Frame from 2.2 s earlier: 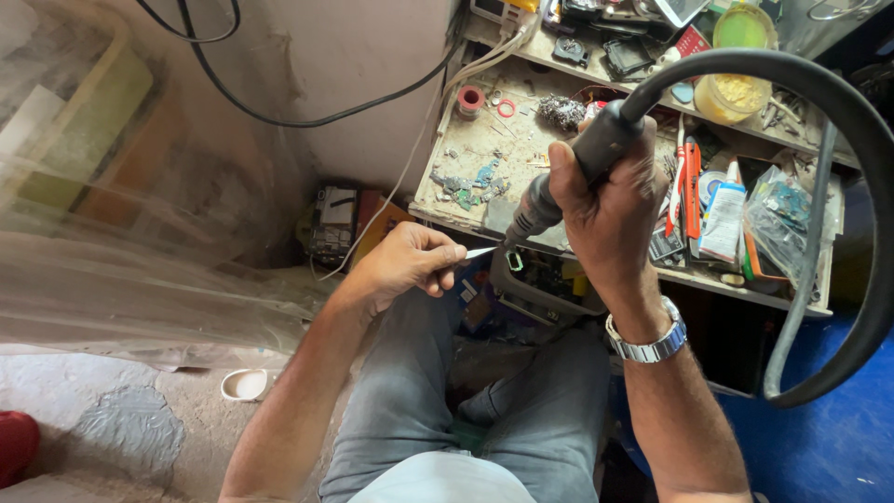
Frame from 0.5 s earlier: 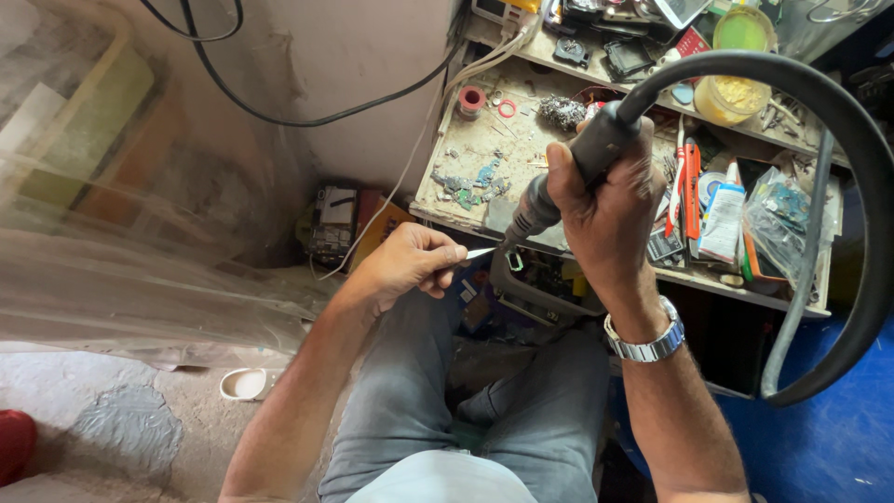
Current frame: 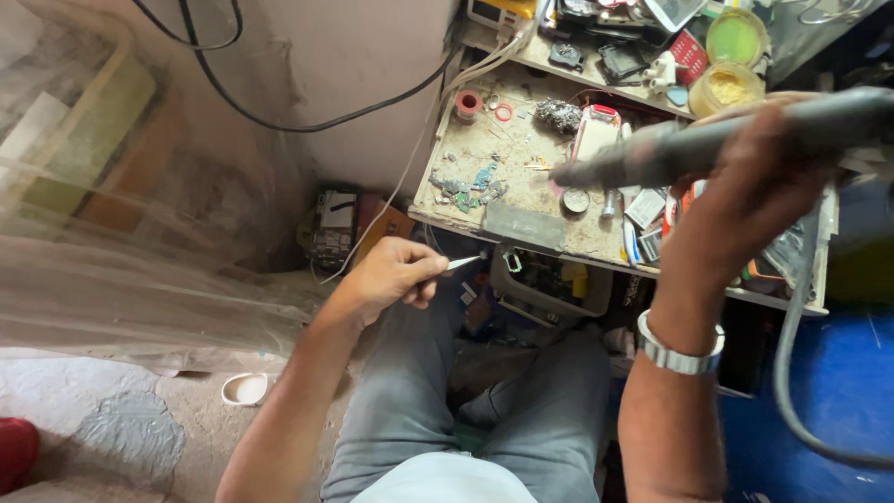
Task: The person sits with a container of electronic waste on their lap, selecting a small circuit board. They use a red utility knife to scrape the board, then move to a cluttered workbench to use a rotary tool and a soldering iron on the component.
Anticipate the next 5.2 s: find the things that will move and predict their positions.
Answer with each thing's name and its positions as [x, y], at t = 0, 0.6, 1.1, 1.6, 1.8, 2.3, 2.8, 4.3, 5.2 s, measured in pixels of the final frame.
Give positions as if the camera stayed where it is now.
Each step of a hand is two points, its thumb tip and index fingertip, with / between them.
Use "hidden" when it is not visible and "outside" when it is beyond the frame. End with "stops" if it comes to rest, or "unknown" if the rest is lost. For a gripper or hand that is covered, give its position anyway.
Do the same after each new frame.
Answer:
metal tweezers: [458, 263] [418, 288] [404, 287] [415, 270] [401, 262] [406, 246] hidden [470, 193] [513, 224]
black hot air gun with hose: [684, 151] [806, 25] outside outside [786, 62] stops
dark gray rectangular block: [524, 225] [524, 225] [524, 225] [524, 225] [524, 225] [524, 225] [524, 225] [667, 201] [764, 253]
left hand: [444, 260]/[446, 277] [397, 293]/[405, 301] [383, 293]/[393, 299] [389, 278]/[400, 282] [373, 269]/[386, 272] [383, 254]/[391, 261] [416, 177]/[408, 183] [503, 215]/[502, 215] [508, 235]/[501, 221]
right hand: [760, 127]/[764, 115] [811, 108]/[796, 87] [827, 30]/[804, 24] [826, 31]/[790, 32] outside [858, 122]/[893, 92] [863, 129]/outside [649, 238]/[683, 203] [736, 283]/[777, 265]

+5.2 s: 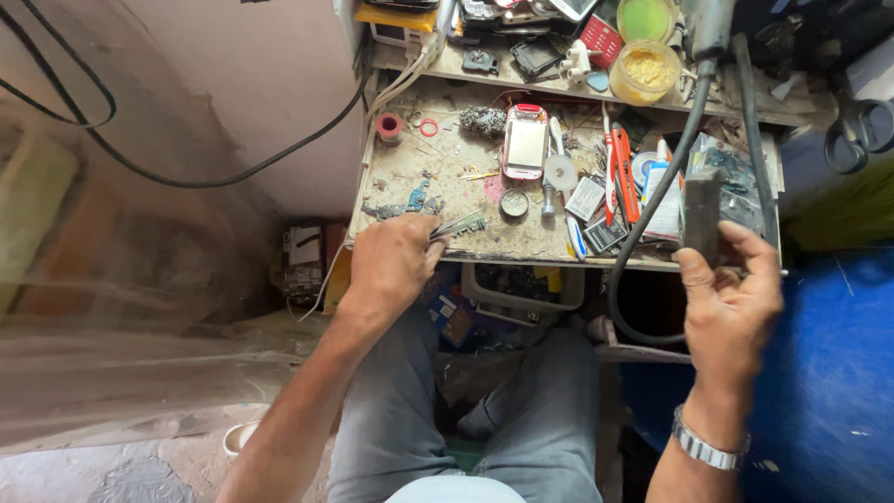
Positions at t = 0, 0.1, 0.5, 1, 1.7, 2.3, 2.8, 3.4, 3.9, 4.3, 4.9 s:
metal tweezers: [450, 228] [456, 225] [447, 225] [469, 241] [500, 264] [525, 198] [514, 202] stops
dark gray rectangular block: [701, 217] [676, 213] [612, 175] [603, 174] [594, 176] stops
small green circuit board: [469, 224] [470, 218] [464, 207] [457, 209] [457, 209] hidden hidden hidden hidden hidden hidden
left hand: [446, 240]/[438, 226] [451, 242]/[436, 233] [452, 237]/[435, 230] [395, 224]/[388, 202] [482, 273]/[482, 282] [493, 219]/[474, 169] [507, 212]/[477, 137] stops
right hand: [679, 252]/[717, 225] [656, 246]/[693, 221] [591, 200]/[624, 180] [579, 200]/[610, 186] [495, 280]/[483, 264] [530, 207]/[538, 197] [518, 208]/[522, 198] [519, 206]/[524, 197] [522, 205]/[527, 196] stops

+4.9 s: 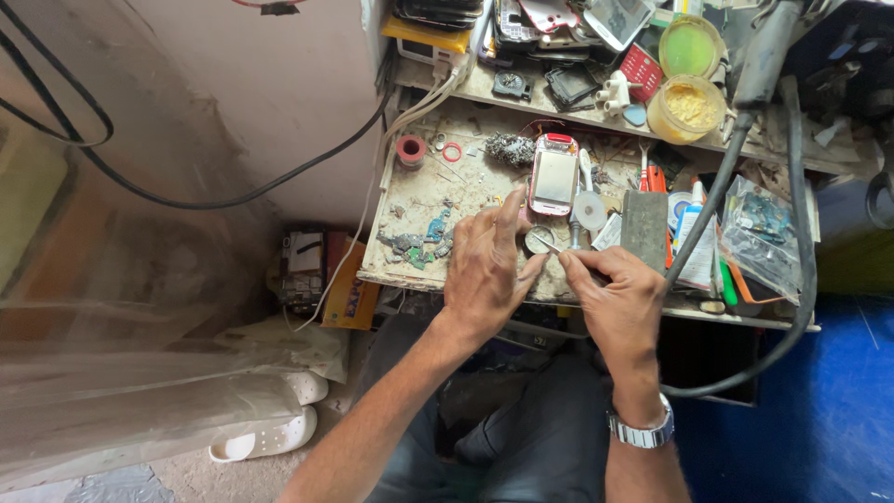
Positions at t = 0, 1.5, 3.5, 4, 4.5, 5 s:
metal tweezers: [555, 250] [507, 278] hidden hidden hidden [487, 425]
left hand: [542, 260]/[518, 185] [479, 302]/[473, 282] outside outside unknown
right hand: [565, 256]/[571, 251] [517, 290]/[523, 276] unknown

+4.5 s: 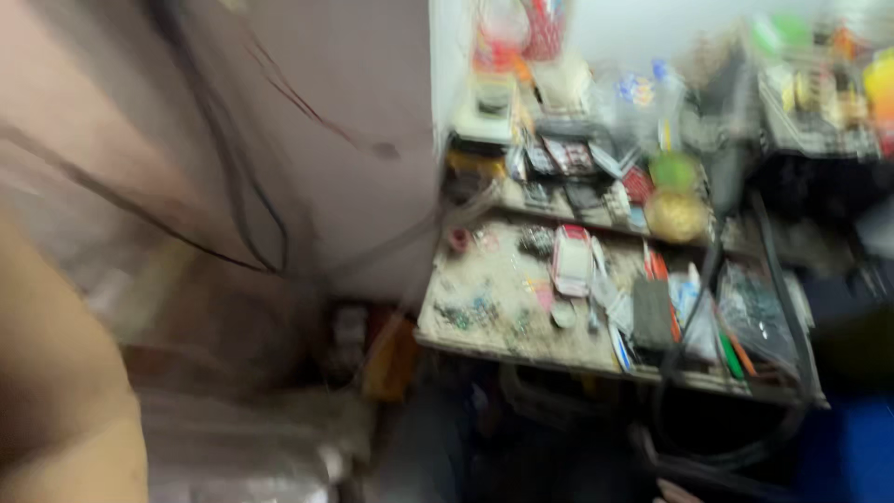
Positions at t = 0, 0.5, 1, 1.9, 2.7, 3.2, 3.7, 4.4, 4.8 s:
metal tweezers: hidden outside outside [504, 378] [512, 368] [513, 370] stops
blue-handled soldering iron: hidden outside outside [651, 479] [639, 465] [631, 463] [624, 464] stops
left hand: outside outside outside [517, 395]/[525, 374] [525, 376]/[526, 367] [523, 378]/[525, 370] stops
right hand: [625, 462]/[626, 451] outside/[592, 493] outside [631, 462]/[634, 442] [622, 455]/[622, 436] [613, 452]/[614, 432] [602, 453]/[607, 434] stops

